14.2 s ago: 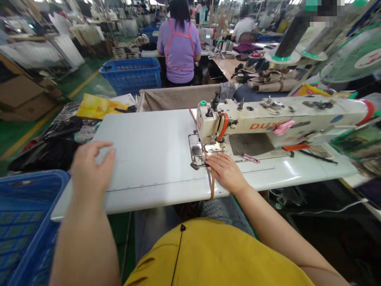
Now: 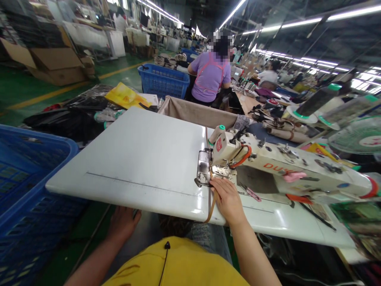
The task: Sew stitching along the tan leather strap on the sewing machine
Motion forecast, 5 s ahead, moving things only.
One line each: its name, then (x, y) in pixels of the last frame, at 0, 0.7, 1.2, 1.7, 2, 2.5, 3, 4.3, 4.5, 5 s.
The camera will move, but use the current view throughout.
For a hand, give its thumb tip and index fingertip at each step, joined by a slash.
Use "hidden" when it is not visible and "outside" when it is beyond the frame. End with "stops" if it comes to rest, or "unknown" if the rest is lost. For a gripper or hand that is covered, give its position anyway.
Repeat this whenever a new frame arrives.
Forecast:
tan leather strap: (213, 195) (210, 192) (210, 190) (211, 188) (210, 188) (210, 187) (210, 187) (211, 183) (212, 184) (213, 185)

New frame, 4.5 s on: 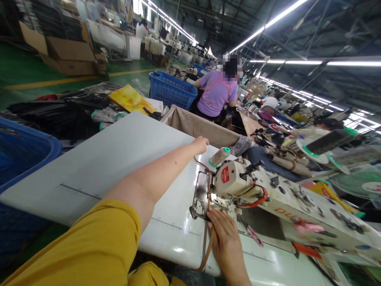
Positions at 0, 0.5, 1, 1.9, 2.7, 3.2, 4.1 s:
tan leather strap: (208, 216) (210, 219) (208, 222) (209, 235) (208, 240) (210, 243) (214, 234)
beige thread spool with green top: (220, 156) (224, 155) (235, 157) stops
left hand: (208, 149)/(208, 145) (224, 160)/(222, 157) (209, 161)/(213, 160) (209, 250)/(204, 241) (207, 261)/(197, 259) (211, 261)/(204, 260) (220, 270)/(213, 263)

